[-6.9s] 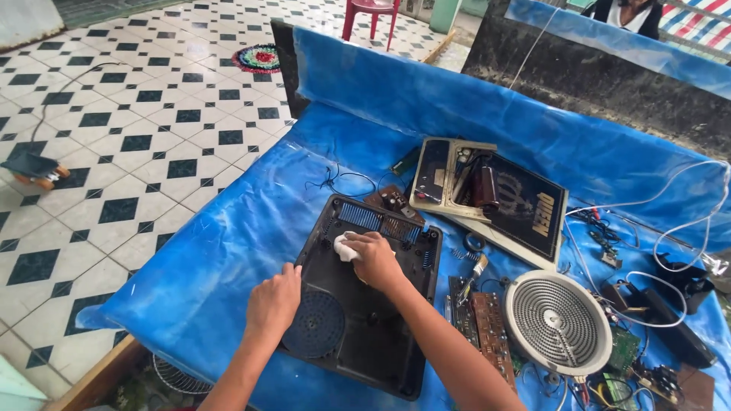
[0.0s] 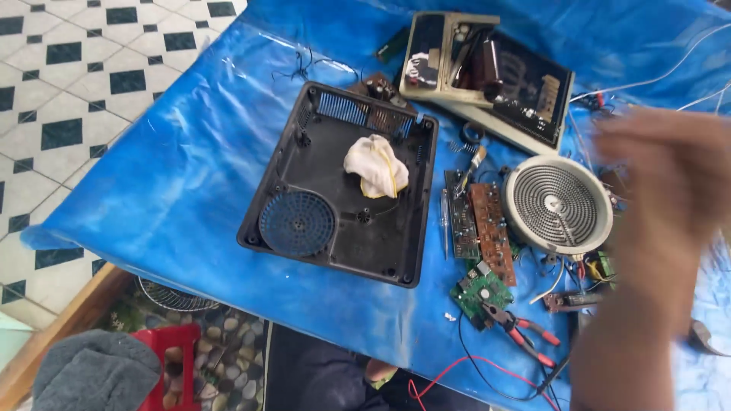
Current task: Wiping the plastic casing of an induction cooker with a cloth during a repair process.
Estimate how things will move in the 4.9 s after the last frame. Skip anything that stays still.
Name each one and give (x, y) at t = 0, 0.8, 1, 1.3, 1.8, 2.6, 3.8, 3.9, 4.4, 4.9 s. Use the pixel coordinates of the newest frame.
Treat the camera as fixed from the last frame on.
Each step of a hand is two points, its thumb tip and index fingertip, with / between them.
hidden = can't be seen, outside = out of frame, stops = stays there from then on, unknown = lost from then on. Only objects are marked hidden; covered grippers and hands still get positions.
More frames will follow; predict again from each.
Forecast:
black plastic cooker casing: (340, 183) (346, 190) (344, 190) (344, 188) (345, 187) (355, 201) (354, 198) (355, 196) (358, 206) (361, 196)
white cloth: (376, 167) (337, 134) (310, 153) (309, 135) (326, 125) (360, 129) (413, 174) (410, 177) (385, 224) (357, 265)
left hand: (80, 137)/(89, 127) (262, 185)/(264, 195) (261, 181)/(264, 199) (259, 181)/(262, 195) (264, 184)/(259, 201) (272, 189)/(269, 190) (274, 188)/(271, 178) stops
right hand: (558, 126)/(551, 106) (345, 157)/(335, 138) (326, 167)/(315, 151) (323, 152)/(315, 141) (350, 135)/(345, 138) (375, 134)/(370, 132) (431, 185)/(424, 181) (426, 194)/(426, 187) (399, 236)/(395, 226) (372, 273)/(365, 270)

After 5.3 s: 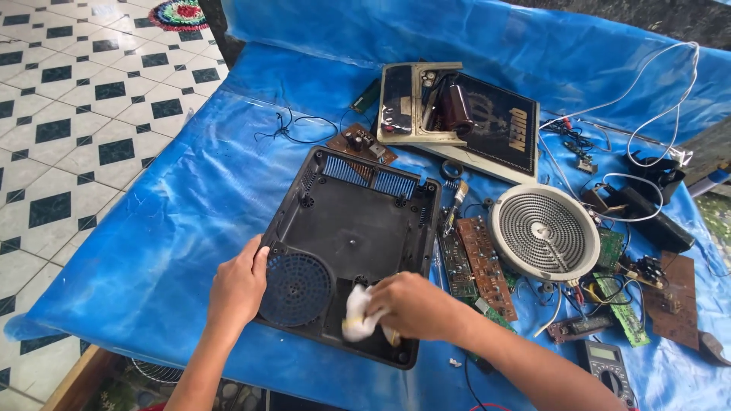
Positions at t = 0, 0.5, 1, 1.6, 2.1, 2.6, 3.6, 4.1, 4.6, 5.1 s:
white cloth: (362, 314) (348, 333) (374, 241) (379, 220) (381, 224) (394, 228) (378, 225) (375, 223) (384, 237) (382, 253)
right hand: (378, 320)/(363, 321) (368, 341)/(355, 341) (375, 237)/(371, 221) (381, 206)/(382, 198) (388, 200)/(390, 201) (407, 213)/(409, 215) (387, 206)/(387, 197) (383, 210)/(381, 198) (383, 218)/(383, 214) (386, 236)/(391, 240)

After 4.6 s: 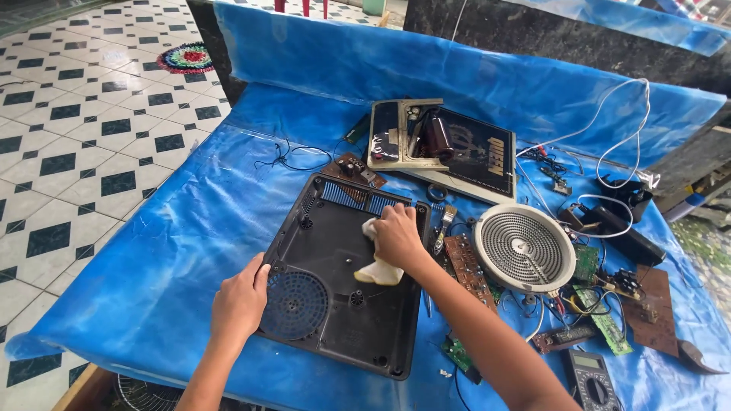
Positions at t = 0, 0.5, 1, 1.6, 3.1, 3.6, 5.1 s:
black plastic cooker casing: (344, 274) (345, 273) (347, 273) (346, 274) (346, 275) (345, 274) (408, 277)
white cloth: (377, 256) (375, 270) (361, 263) (351, 238) (437, 212) (461, 217) (461, 217)
left hand: (267, 268)/(262, 255) (268, 268)/(264, 255) (269, 266)/(265, 254) (269, 268)/(263, 255) (270, 267)/(267, 256) (264, 273)/(264, 264) (426, 286)/(405, 250)
right hand: (376, 239)/(376, 236) (379, 255)/(384, 260) (359, 262)/(357, 257) (349, 243)/(341, 233) (428, 195)/(435, 179) (411, 248)/(426, 235) (470, 258)/(461, 258)

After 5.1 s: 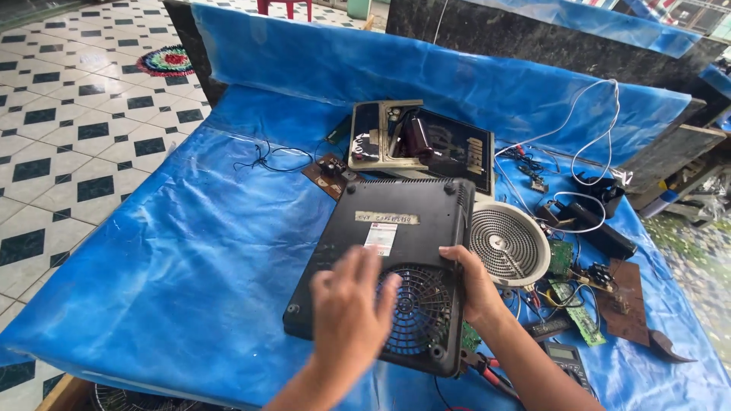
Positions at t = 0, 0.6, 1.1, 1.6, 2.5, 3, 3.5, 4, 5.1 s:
black plastic cooker casing: (383, 272) (350, 287) (279, 247) (278, 246) (270, 249) (230, 235) (216, 198) (215, 207) (224, 231)
white cloth: (435, 211) (435, 211) (433, 211) (431, 210) (324, 264) (412, 195) (409, 195) (395, 195) (271, 187)
left hand: (396, 278)/(376, 244) (263, 247)/(278, 259) (185, 235)/(224, 245) (175, 238)/(220, 251) (174, 262)/(214, 260) (129, 262)/(176, 283) (105, 279)/(152, 289) (118, 293)/(155, 301) (164, 309)/(196, 306)
right hand: (442, 251)/(435, 252) (412, 264)/(402, 257) (420, 256)/(433, 227) (433, 223)/(441, 218) (261, 343)/(240, 305) (419, 206)/(426, 181) (415, 266)/(421, 248) (403, 212)/(419, 181) (245, 267)/(226, 219)

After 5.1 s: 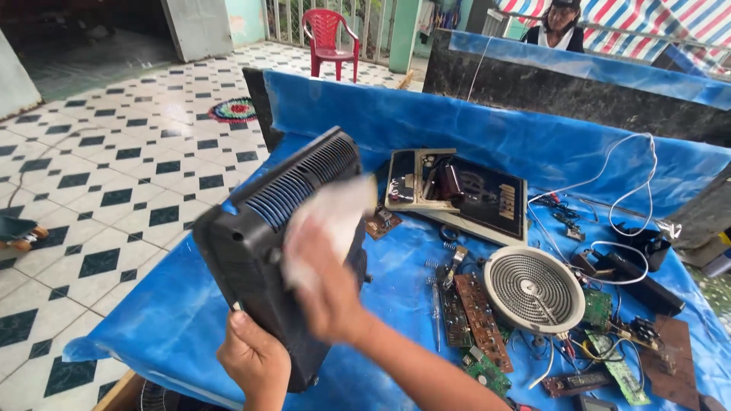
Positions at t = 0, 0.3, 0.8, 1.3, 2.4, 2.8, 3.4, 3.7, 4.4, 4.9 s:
black plastic cooker casing: (286, 257) (276, 258) (235, 270) (230, 280) (252, 319) (287, 317) (335, 349) (329, 347) (334, 345) (337, 343)
white cloth: (331, 223) (342, 239) (319, 290) (316, 282) (347, 265) (366, 254) (342, 264) (346, 254) (357, 243) (334, 294)
left hand: (234, 318)/(256, 320) (224, 321)/(246, 328) (177, 324)/(214, 328) (172, 327)/(204, 318) (116, 342)/(118, 362) (163, 353)/(178, 381) (292, 380)/outside (278, 378)/(275, 360) (277, 378)/(280, 351) (278, 378)/(280, 350)
right hand: (305, 286)/(295, 245) (320, 286)/(327, 246) (306, 340)/(291, 310) (319, 307)/(308, 290) (345, 292)/(332, 278) (359, 271)/(355, 266) (350, 293)/(331, 292) (353, 275)/(337, 264) (363, 265)/(345, 254) (360, 326)/(331, 308)

